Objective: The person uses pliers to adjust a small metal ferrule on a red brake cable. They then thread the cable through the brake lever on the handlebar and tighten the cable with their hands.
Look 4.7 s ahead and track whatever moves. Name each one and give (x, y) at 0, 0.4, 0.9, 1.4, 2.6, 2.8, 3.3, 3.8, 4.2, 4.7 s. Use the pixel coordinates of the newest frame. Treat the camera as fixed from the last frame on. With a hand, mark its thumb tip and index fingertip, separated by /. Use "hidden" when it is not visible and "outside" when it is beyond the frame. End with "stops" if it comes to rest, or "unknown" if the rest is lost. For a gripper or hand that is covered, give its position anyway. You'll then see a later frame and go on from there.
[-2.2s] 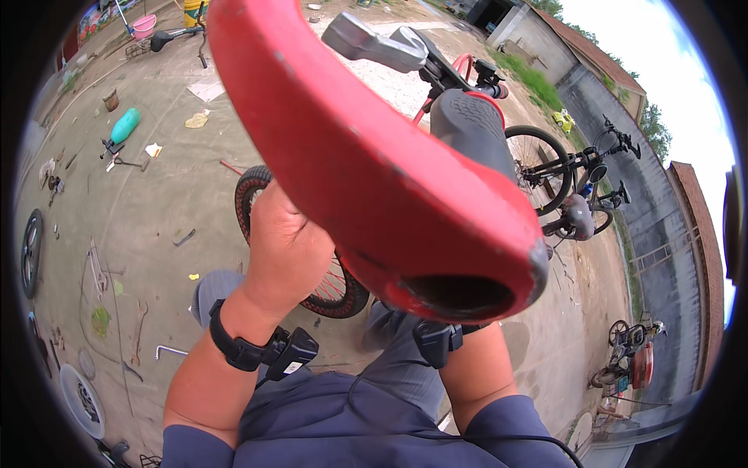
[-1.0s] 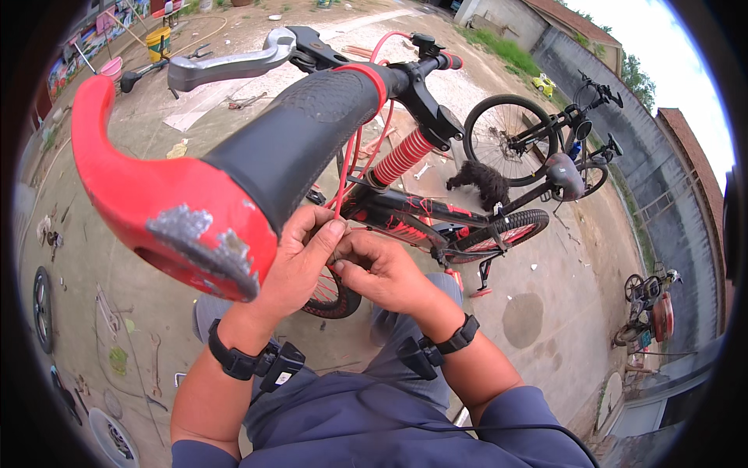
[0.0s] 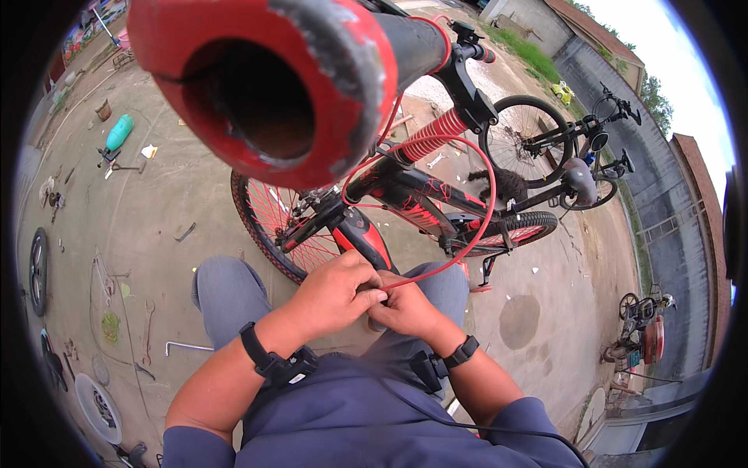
yellow-handled needle-nose pliers: hidden hidden (233, 275) (233, 275) (251, 282) (244, 276) (174, 260) (140, 286) (250, 312) (411, 327)
red brake cable with metal end fitting: (490, 205) (498, 224) (305, 191) (289, 132) (268, 118) (272, 119) (383, 151) (443, 194) (587, 226) (588, 246)
left hand: (378, 295)/(373, 283) (177, 280)/(185, 281) (221, 365)/(226, 369) (232, 328)/(229, 325) (250, 304)/(245, 300) (245, 298)/(241, 298) (178, 287)/(185, 279) (169, 309)/(155, 284) (275, 346)/(268, 295) (387, 354)/(396, 330)
right hand: (365, 306)/(362, 295) (354, 335)/(343, 330) (274, 249)/(277, 237) (281, 203)/(296, 192) (265, 196)/(296, 192) (267, 200)/(296, 200) (314, 297)/(308, 286) (460, 363)/(464, 345) (582, 371)/(577, 357) (603, 357)/(598, 329)

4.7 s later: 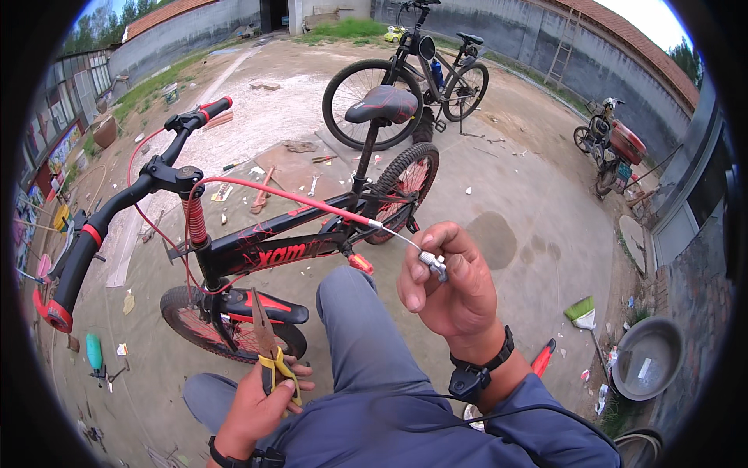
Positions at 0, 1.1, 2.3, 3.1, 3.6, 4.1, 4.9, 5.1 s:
yellow-handled needle-nose pliers: (271, 355) (328, 304) (350, 316) (347, 308) (359, 325) (357, 349) (339, 335) (331, 326)
red brake cable with metal end fitting: (286, 195) (280, 198) (273, 208) (264, 200) (245, 226) (242, 222) (263, 229) (264, 220)
left hand: (288, 382)/(291, 359) (299, 340)/(308, 297) (330, 366)/(329, 337) (332, 347)/(321, 314) (355, 374)/(357, 352) (351, 415)/(375, 396) (328, 369)/(332, 344) (316, 351)/(324, 324)
right hand: (460, 256)/(423, 234) (424, 244)/(406, 228) (441, 233)/(393, 234) (440, 212)/(382, 229) (440, 213)/(384, 246) (439, 221)/(383, 261) (451, 220)/(383, 225) (455, 233)/(400, 227)

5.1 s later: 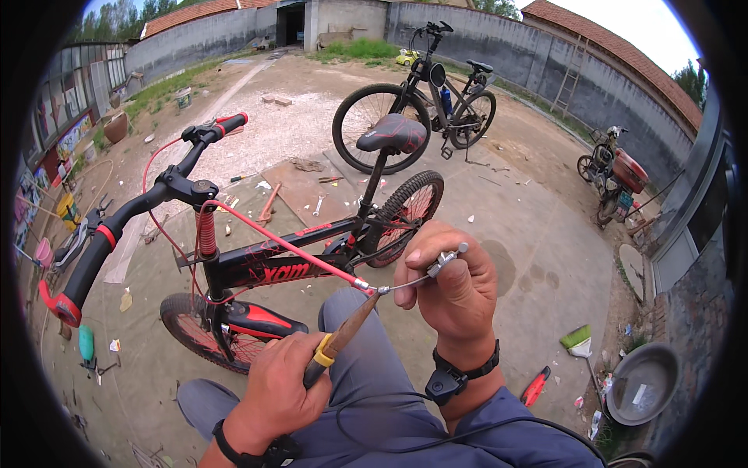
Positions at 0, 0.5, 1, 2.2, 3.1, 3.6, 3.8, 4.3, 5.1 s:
yellow-handled needle-nose pliers: (334, 344) (330, 340) (327, 341) (312, 344) (308, 346) (305, 346) (304, 347) (300, 358) (301, 360)
red brake cable with metal end fitting: (283, 243) (282, 242) (288, 233) (254, 242) (263, 236) (262, 229) (257, 228) (251, 236) (251, 236)
left hand: (317, 367)/(327, 342) (314, 367)/(315, 330) (309, 365)/(306, 316) (295, 359)/(281, 313) (286, 362)/(275, 324) (278, 358)/(269, 321) (280, 358)/(272, 326) (274, 362)/(269, 332) (279, 363)/(271, 334)
right hand: (456, 267)/(406, 258) (440, 280)/(427, 268) (432, 300)/(432, 266) (367, 344)/(369, 317) (362, 328)/(349, 315) (364, 326)/(346, 318) (364, 329)/(346, 316) (352, 349)/(338, 332) (348, 351)/(337, 337)

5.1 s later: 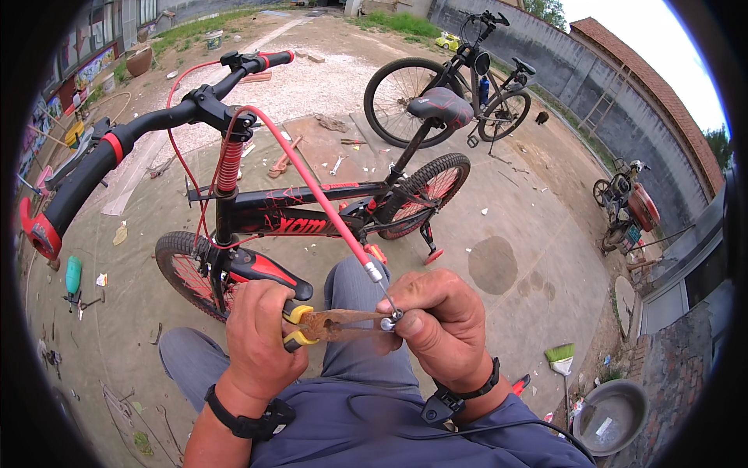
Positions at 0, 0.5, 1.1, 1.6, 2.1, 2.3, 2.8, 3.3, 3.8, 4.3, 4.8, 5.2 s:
yellow-handled needle-nose pliers: (316, 325) (312, 321) (310, 315) (310, 320) (308, 323) (308, 323) (309, 320) (309, 315) (308, 310) (308, 314) (310, 318) (310, 320)
red brake cable with metal end fitting: (303, 172) (300, 174) (302, 166) (300, 168) (300, 169) (299, 169) (302, 163) (314, 161) (313, 162) (310, 160) (312, 164) (313, 167)
left hand: (287, 325)/(289, 292) (283, 319)/(288, 284) (278, 310)/(283, 269) (277, 315)/(279, 281) (277, 317)/(281, 285) (277, 315)/(280, 285) (276, 316)/(282, 283) (279, 327)/(278, 286) (271, 317)/(275, 275) (269, 316)/(278, 275) (269, 319)/(276, 278) (270, 319)/(280, 282)
right hand: (398, 326)/(384, 307) (394, 327)/(381, 307) (402, 316)/(386, 306) (401, 321)/(388, 312) (394, 318)/(387, 317) (395, 319)/(387, 318) (396, 311)/(385, 308) (397, 317)/(384, 288) (395, 320)/(397, 291) (396, 318)/(390, 303) (401, 315)/(393, 310) (400, 316)/(395, 314)

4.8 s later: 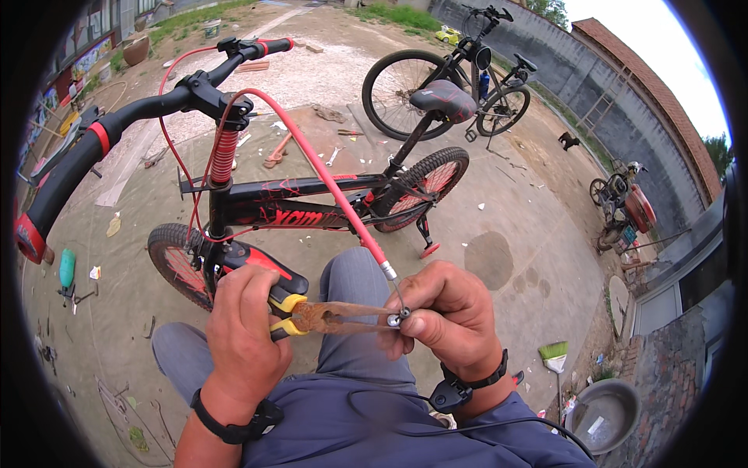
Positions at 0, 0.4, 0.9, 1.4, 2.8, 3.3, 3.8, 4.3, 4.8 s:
left hand: (264, 318)/(272, 276) (265, 318)/(276, 280) (266, 319)/(277, 282) (271, 321)/(281, 280) (275, 327)/(280, 287) (272, 325)/(281, 286) (265, 321)/(276, 279) (270, 323)/(279, 284) (282, 330)/(287, 302)
right hand: (405, 318)/(397, 312) (405, 319)/(398, 317) (401, 323)/(400, 319) (391, 321)/(397, 293) (389, 317)/(402, 291) (391, 312)/(401, 287) (398, 315)/(401, 296) (399, 316)/(400, 298) (404, 313)/(403, 300)

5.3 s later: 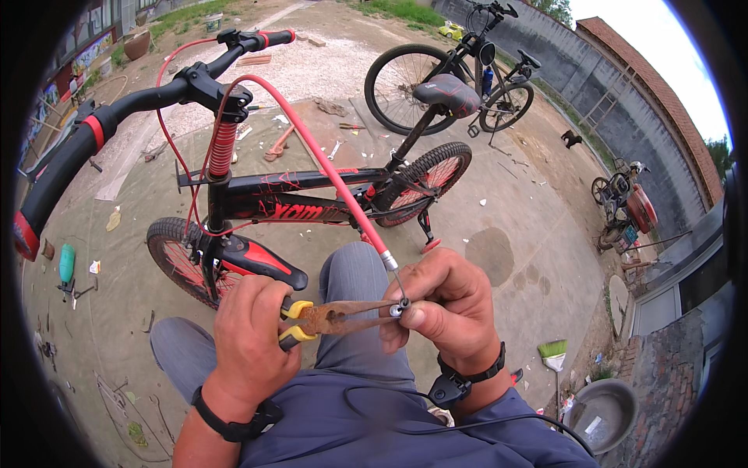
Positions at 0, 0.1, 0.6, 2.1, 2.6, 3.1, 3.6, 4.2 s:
yellow-handled needle-nose pliers: (316, 319) (312, 316) (315, 317) (320, 327) (316, 319) (284, 302) (288, 259) (331, 250)
red brake cable with metal end fitting: (314, 145) (311, 143) (313, 143) (316, 151) (318, 148) (323, 142) (297, 167) (295, 150)
left hand: (282, 323)/(285, 291) (278, 320)/(281, 286) (276, 323)/(283, 281) (285, 326)/(291, 299) (274, 317)/(280, 284) (270, 312)/(274, 272) (371, 330)/(340, 282) (386, 323)/(372, 276)
right hand: (405, 311)/(401, 299) (405, 307)/(400, 299) (410, 304)/(401, 302) (413, 310)/(410, 302) (413, 314)/(395, 292) (410, 310)/(395, 285) (362, 322)/(367, 300) (380, 327)/(400, 309)

